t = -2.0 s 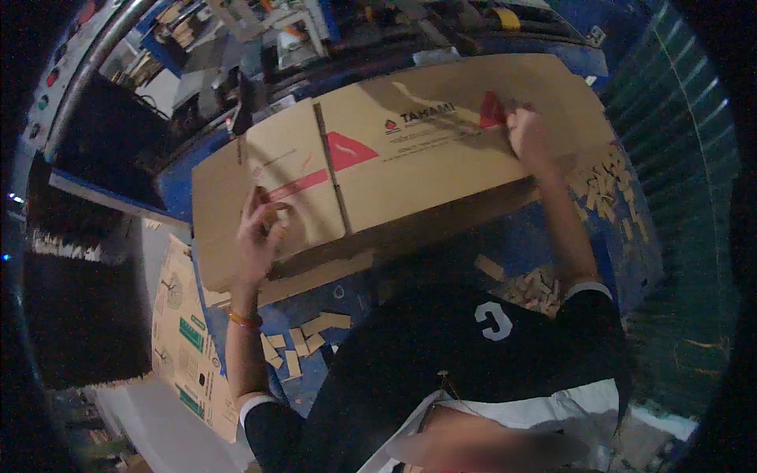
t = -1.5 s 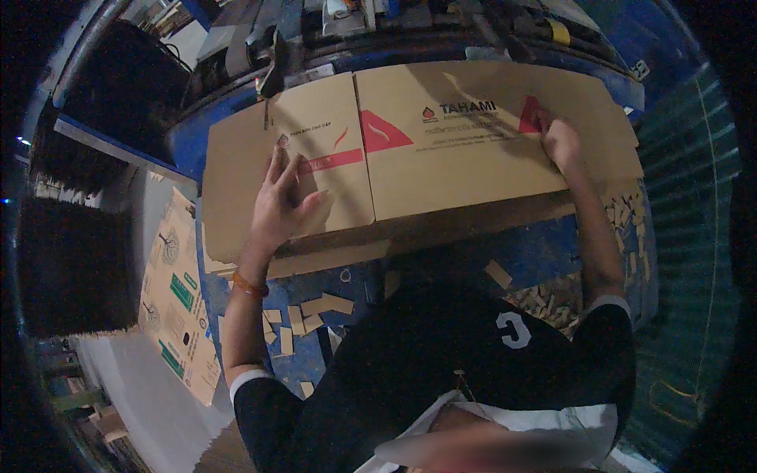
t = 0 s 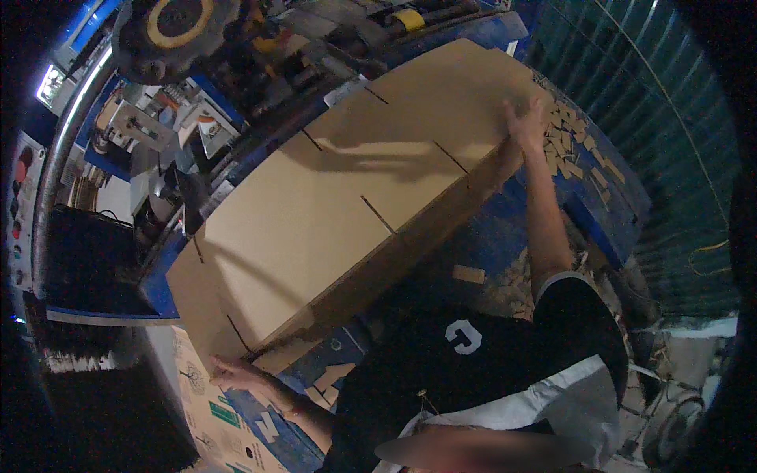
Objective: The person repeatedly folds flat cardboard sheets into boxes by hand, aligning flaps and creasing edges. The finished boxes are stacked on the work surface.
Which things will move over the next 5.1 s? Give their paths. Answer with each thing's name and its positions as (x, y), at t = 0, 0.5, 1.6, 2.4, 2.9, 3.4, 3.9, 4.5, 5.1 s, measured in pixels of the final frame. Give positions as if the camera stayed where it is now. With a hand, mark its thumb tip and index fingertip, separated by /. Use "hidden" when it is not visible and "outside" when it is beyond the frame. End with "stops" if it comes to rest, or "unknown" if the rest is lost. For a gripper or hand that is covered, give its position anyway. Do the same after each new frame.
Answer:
printed cardboard box blank: (349, 183) (325, 206) (342, 231) (293, 148) (279, 134) (279, 134) hidden hidden hidden
printed cardboard box blank: hidden hidden (342, 217) (342, 217) (342, 217) (319, 204) (310, 205) (305, 199) (348, 224)
left hand: (207, 344)/(196, 359) (201, 353)/(189, 377) (307, 318)/(307, 285) (234, 237)/(214, 209) (211, 344)/(196, 362) (181, 328)/(158, 352) (202, 329)/(173, 344) (178, 338)/(170, 340) (305, 323)/(300, 294)
right hand: (497, 103)/(525, 92) (547, 72)/(546, 64) (423, 255)/(401, 252) (325, 181)/(307, 172) (418, 101)/(426, 84) (502, 92)/(520, 78) (502, 86)/(512, 77) (519, 63)/(535, 63) (431, 256)/(408, 241)

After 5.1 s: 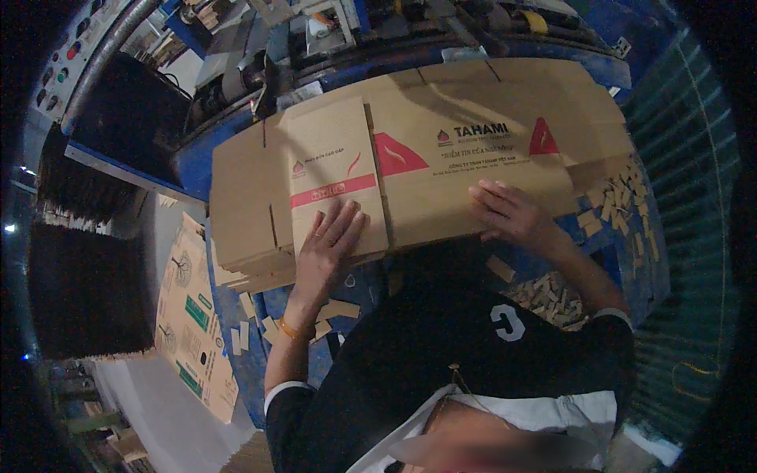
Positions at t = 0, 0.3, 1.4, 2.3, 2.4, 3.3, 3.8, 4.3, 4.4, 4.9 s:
printed cardboard box blank: (426, 168) (415, 154) (394, 122) (383, 85) (380, 58) hidden hidden hidden hidden hidden
printed cardboard box blank: (240, 201) (240, 201) (240, 201) (240, 201) (240, 201) (421, 134) (412, 162) (419, 166) (415, 155) (412, 146)
left hand: (344, 244)/(354, 212) (340, 233)/(356, 202) (328, 179)/(287, 134) (296, 126)/(292, 93) (297, 101)/(286, 74) (210, 233)/(195, 241) (244, 249)/(234, 236) (342, 238)/(354, 205) (345, 229)/(350, 194) (346, 217)/(348, 182)
right hand: (487, 231)/(476, 207) (478, 208)/(469, 190) (517, 76)/(517, 83) (478, 108)/(474, 83) (460, 81)/(460, 65) (600, 129)/(617, 132) (559, 192)/(565, 173) (489, 220)/(476, 210) (483, 210)/(471, 201) (480, 203)/(463, 192)

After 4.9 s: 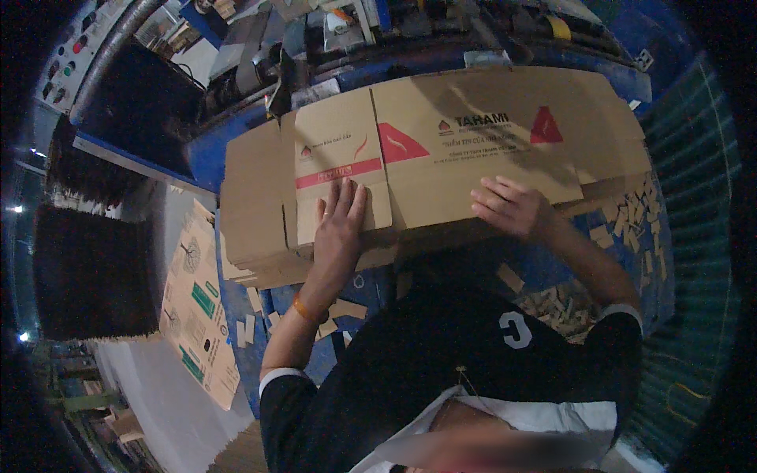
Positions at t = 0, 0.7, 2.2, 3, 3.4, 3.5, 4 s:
printed cardboard box blank: (428, 151) (389, 39) hidden hidden hidden hidden hidden
printed cardboard box blank: (254, 189) (254, 189) (424, 175) (388, 55) hidden hidden hidden
printed cardboard box blank: hidden hidden (254, 200) (254, 200) (442, 151) (444, 151) (431, 143)
left hand: (357, 220)/(361, 184) (322, 111)/(289, 80) (339, 249)/(357, 214) (318, 99)/(287, 68) (250, 234)/(229, 256) (249, 226)/(226, 254) (222, 216)/(220, 212)
right hand: (494, 214)/(477, 202) (443, 75)/(447, 64) (489, 240)/(482, 219) (435, 82)/(436, 65) (589, 145)/(617, 148) (591, 158)/(616, 159) (635, 140)/(649, 136)

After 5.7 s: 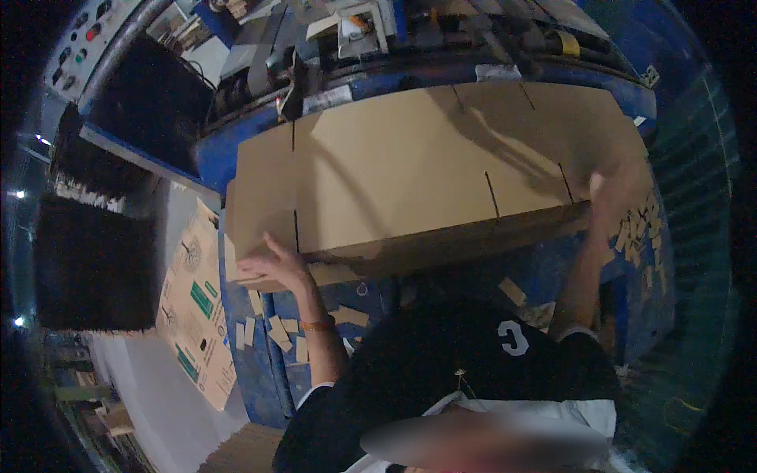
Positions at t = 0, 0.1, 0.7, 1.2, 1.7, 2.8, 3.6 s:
printed cardboard box blank: (420, 163) (419, 163) (423, 151) (439, 174) (435, 178) (429, 174) (413, 111)
left hand: (260, 222)/(230, 252) (265, 232)/(239, 263) (206, 234)/(203, 226) (306, 253)/(301, 230) (343, 259)/(369, 231) (347, 212)/(318, 162) (312, 171)/(322, 136)
right hand: (570, 145)/(586, 131) (596, 161)/(616, 154) (636, 161)/(652, 178) (516, 248)/(503, 228) (497, 243)/(486, 225) (523, 139)/(541, 112) (522, 155)/(517, 128)

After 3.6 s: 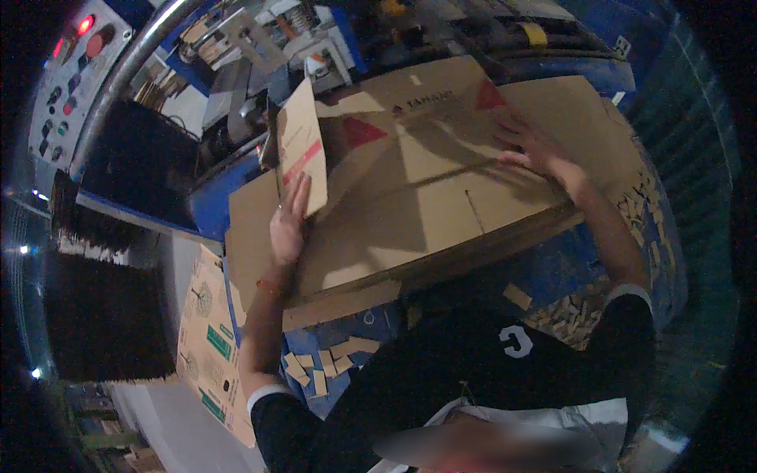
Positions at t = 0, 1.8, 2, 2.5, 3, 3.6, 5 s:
printed cardboard box blank: (414, 219) (492, 151) (497, 150) (477, 156) (429, 213) (395, 150) hidden
printed cardboard box blank: hidden hidden hidden hidden (263, 249) (263, 249) (442, 185)
left hand: (300, 213)/(304, 178) (222, 281)/(199, 290) (204, 291)/(186, 290) (209, 280)/(208, 271) (334, 290)/(335, 261) (304, 208)/(306, 170) (226, 274)/(208, 281)
right hand: (505, 160)/(495, 133) (602, 94)/(608, 104) (617, 90)/(621, 104) (624, 150)/(625, 142) (480, 268)/(469, 245) (453, 177)/(434, 155) (634, 159)/(639, 166)

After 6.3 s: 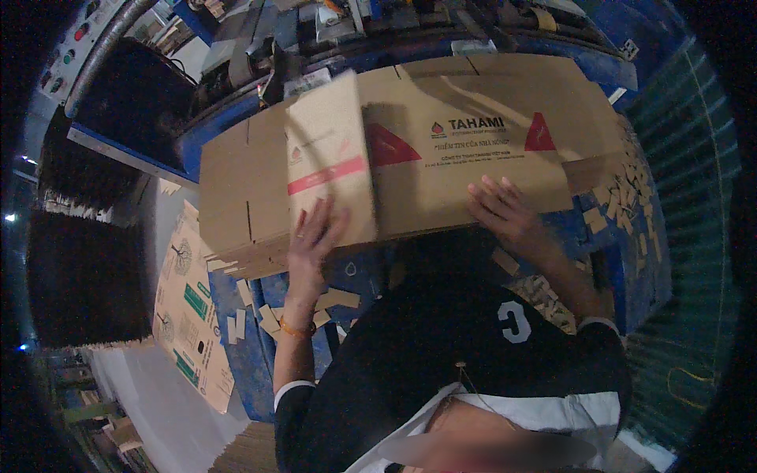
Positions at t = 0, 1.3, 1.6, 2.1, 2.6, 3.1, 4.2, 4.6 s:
printed cardboard box blank: (420, 160) (412, 141) (419, 147) (423, 144) (415, 129) (392, 94) hidden hidden
printed cardboard box blank: (237, 189) (237, 189) (237, 189) (237, 189) (237, 189) (237, 189) (391, 134) (404, 132)
left hand: (328, 236)/(335, 210) (308, 137)/(310, 140) (310, 137)/(311, 137) (352, 176)/(324, 135) (341, 215)/(359, 177) (301, 163)/(310, 129) (181, 226)/(174, 226) (206, 217)/(205, 209)
right hand: (486, 221)/(473, 202) (377, 123)/(378, 127) (382, 127)/(394, 103) (510, 223)/(517, 167) (505, 194)/(503, 145) (482, 142)/(470, 100) (580, 134)/(612, 141) (610, 126)/(624, 125)

